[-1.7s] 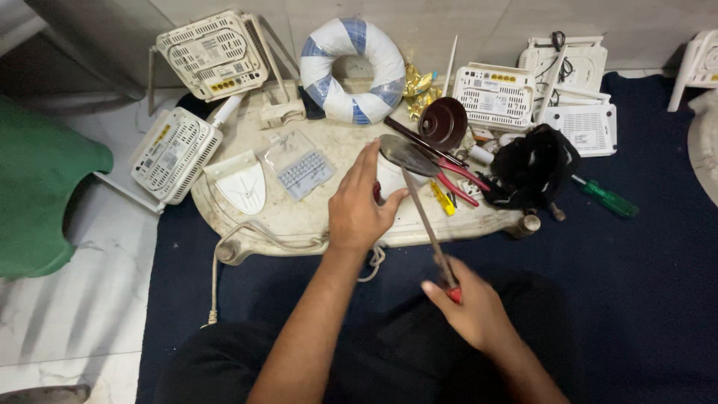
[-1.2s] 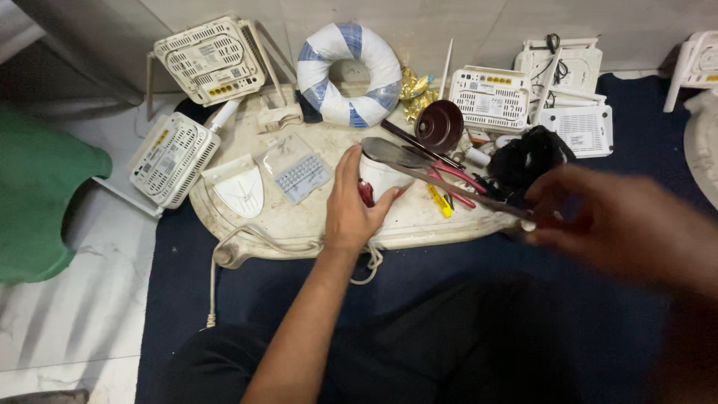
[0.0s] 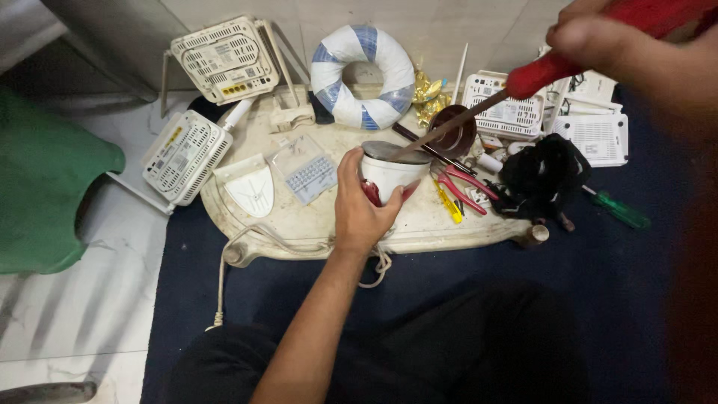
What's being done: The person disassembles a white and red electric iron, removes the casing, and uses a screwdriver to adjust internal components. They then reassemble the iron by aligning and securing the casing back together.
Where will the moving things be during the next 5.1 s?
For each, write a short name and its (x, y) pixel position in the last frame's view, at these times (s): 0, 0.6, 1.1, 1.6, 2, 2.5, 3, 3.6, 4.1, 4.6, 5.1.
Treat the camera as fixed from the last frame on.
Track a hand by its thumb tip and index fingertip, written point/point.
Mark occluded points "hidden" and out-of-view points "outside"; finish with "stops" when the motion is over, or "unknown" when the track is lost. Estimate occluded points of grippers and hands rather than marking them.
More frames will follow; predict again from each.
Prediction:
white and red electric iron: (392, 175) (394, 183) (416, 184) (411, 183) (404, 182) (413, 181) (405, 178) (421, 167) (425, 173) (418, 173) (425, 157)
long red-handled screwdriver: (527, 81) (556, 131) (581, 55) (589, 184) (564, 147) (574, 91) (555, 229) (515, 279) (597, 136) (577, 129) (672, 203)
left hand: (401, 189)/(358, 148) (397, 189)/(347, 156) (417, 204)/(383, 162) (408, 199)/(374, 156) (413, 193)/(361, 156) (421, 193)/(377, 156) (417, 181)/(372, 149) (433, 173)/(401, 137) (432, 186)/(398, 149) (433, 186)/(382, 144) (435, 172)/(395, 148)
right hand: (574, 52)/(578, 55) (647, 87)/(696, 55) outside (686, 164)/(707, 165) (643, 111)/(680, 92) (585, 73)/(594, 56) (533, 227)/(566, 219) (499, 283)/(512, 273) (638, 118)/(636, 115) (614, 107)/(610, 107) (683, 200)/outside

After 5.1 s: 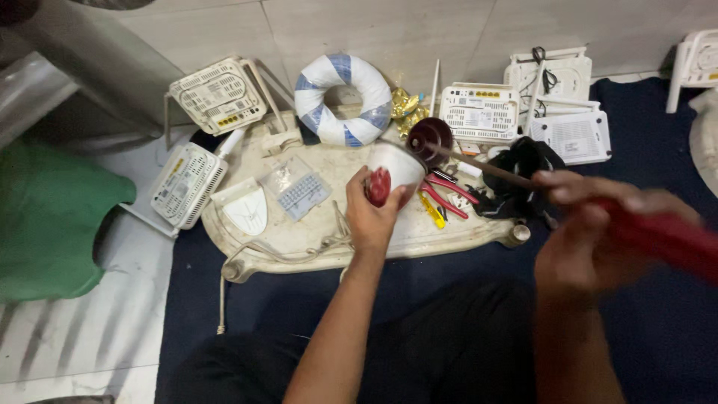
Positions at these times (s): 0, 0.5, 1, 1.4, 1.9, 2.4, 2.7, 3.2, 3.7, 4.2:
white and red electric iron: (393, 174) (398, 173) (398, 170) (397, 166) (395, 165) (397, 165) (394, 167) (391, 188) (408, 197) (402, 198)
long red-handled screwdriver: (583, 202) (504, 198) (406, 286) (401, 271) (413, 268) (436, 253) (427, 293) (539, 202) (441, 140) (464, 109)
left hand: (403, 187)/(364, 168) (406, 196)/(377, 176) (406, 192)/(371, 176) (411, 189)/(376, 173) (404, 205)/(366, 161) (408, 204)/(367, 164) (403, 199)/(367, 165) (410, 216)/(366, 177) (424, 235)/(398, 192) (421, 232)/(389, 194)
right hand: (592, 199)/(627, 197) (489, 193)/(520, 180) (385, 307)/(397, 306) (388, 311)/(390, 307) (405, 305)/(413, 301) (430, 290)/(439, 287) (418, 347)/(434, 348) (524, 202)/(563, 193) (430, 163)/(433, 147) (435, 125)/(445, 103)

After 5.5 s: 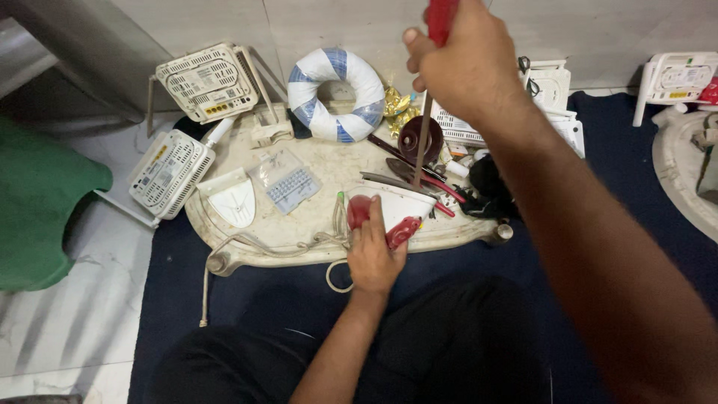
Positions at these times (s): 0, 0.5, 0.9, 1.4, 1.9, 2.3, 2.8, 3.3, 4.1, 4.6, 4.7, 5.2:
white and red electric iron: (393, 208) (379, 201) (381, 202) (373, 203) (369, 202) (365, 201) (365, 203) (366, 202) (361, 194) (363, 183) (364, 182) (358, 177)
long red-handled screwdriver: (430, 90) (410, 82) (397, 88) (405, 100) (370, 105) (356, 101) (341, 100) (316, 89) (363, 92) (396, 162) (395, 167) (382, 164)
left hand: (402, 237)/(374, 197) (376, 233)/(347, 182) (404, 214)/(368, 170) (394, 221)/(371, 176) (388, 222)/(367, 179) (387, 223)/(356, 176) (388, 221)/(358, 177) (387, 221)/(357, 177) (384, 213)/(354, 171) (380, 192)/(354, 157) (381, 191)/(356, 156) (377, 184)/(352, 153)
right hand: (413, 36)/(432, 28) (397, 23)/(410, 35) (385, 31)/(396, 40) (398, 35)/(401, 43) (350, 44)/(358, 45) (336, 58)/(345, 57) (312, 60)/(325, 40) (286, 73)/(302, 58) (341, 22)/(354, 17) (380, 172)/(380, 151) (377, 175)/(376, 159) (372, 172)/(381, 157)

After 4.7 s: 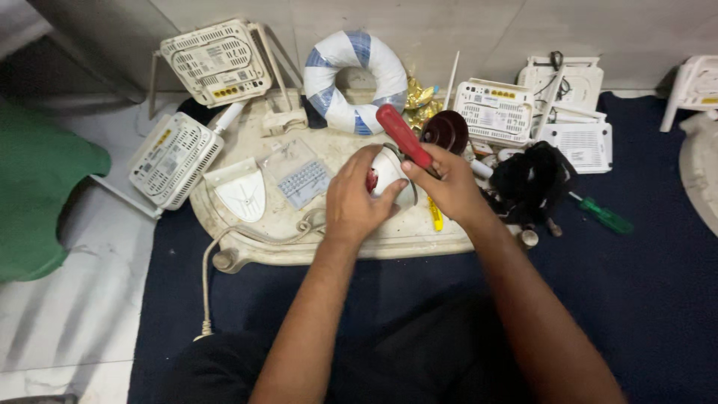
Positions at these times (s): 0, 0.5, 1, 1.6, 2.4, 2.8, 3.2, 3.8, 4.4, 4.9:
long red-handled screwdriver: (422, 158) (408, 155) (506, 159) (568, 192) (556, 189) (521, 216) (544, 185) (531, 139) (515, 148) (506, 152)
left hand: (406, 184)/(381, 145) (401, 176)/(376, 142) (397, 203)/(360, 153) (404, 177)/(385, 132) (398, 159)/(369, 116) (409, 170)/(375, 116) (410, 167)/(377, 111) (408, 178)/(382, 117) (401, 186)/(379, 125) (413, 171)/(380, 126)
right hand: (402, 167)/(400, 148) (396, 163)/(407, 147) (495, 141)/(492, 144) (626, 201)/(553, 191) (580, 201)/(537, 180) (535, 222)/(504, 202) (571, 186)/(532, 179) (577, 132)/(540, 140) (560, 136)/(525, 142) (548, 137)/(517, 146)

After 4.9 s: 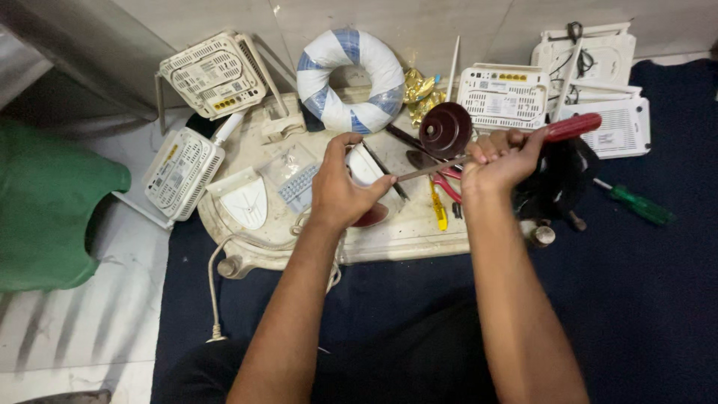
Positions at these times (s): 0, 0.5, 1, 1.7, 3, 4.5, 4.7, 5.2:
white and red electric iron: (370, 177) (372, 176) (371, 178) (369, 177) (379, 192) (364, 208) (362, 209) (371, 196)
long red-handled screwdriver: (505, 148) (534, 148) (499, 174) (415, 170) (432, 189) (384, 219) stops
left hand: (393, 179)/(355, 134) (394, 180)/(359, 138) (389, 182)/(356, 142) (394, 184)/(359, 145) (377, 199)/(352, 175) (349, 242)/(334, 222) (332, 241)/(323, 236) (339, 238)/(332, 215)
right hand: (553, 128)/(517, 141) (593, 135)/(545, 146) (506, 160)/(486, 174) (390, 178)/(394, 163) (413, 183)/(415, 174) (343, 247)/(383, 209) (343, 244)/(383, 214) (371, 218)/(393, 202)

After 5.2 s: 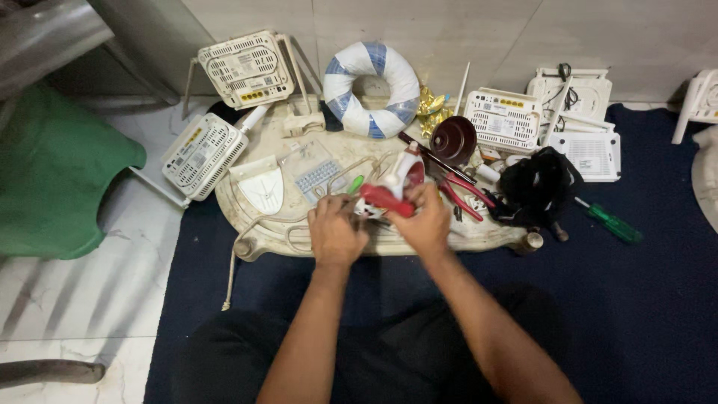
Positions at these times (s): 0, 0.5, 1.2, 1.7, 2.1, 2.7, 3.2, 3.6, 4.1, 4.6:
white and red electric iron: (393, 189) (389, 168) (349, 167) (369, 178) (370, 188) (366, 186) (362, 187) (363, 189) (374, 187) (381, 188)
long red-handled screwdriver: (404, 209) (424, 131) (408, 180) (416, 199) (500, 162) (455, 155) (419, 184) (410, 141) (454, 207) (463, 229)
left hand: (360, 224)/(355, 203) (370, 200)/(350, 194) (375, 204)/(368, 196) (382, 213)/(372, 207) (369, 215)/(359, 205) (368, 216)/(361, 213) (363, 210)/(355, 215) (345, 216)/(345, 212) (365, 216)/(352, 191) (368, 204)/(356, 183)
right hand: (390, 208)/(412, 195) (406, 142)/(412, 143) (387, 185)/(391, 173) (397, 204)/(405, 187) (524, 156)/(495, 155) (470, 154)/(444, 150) (405, 192)/(404, 181) (408, 137)/(399, 141) (453, 215)/(449, 193) (459, 239)/(458, 211)

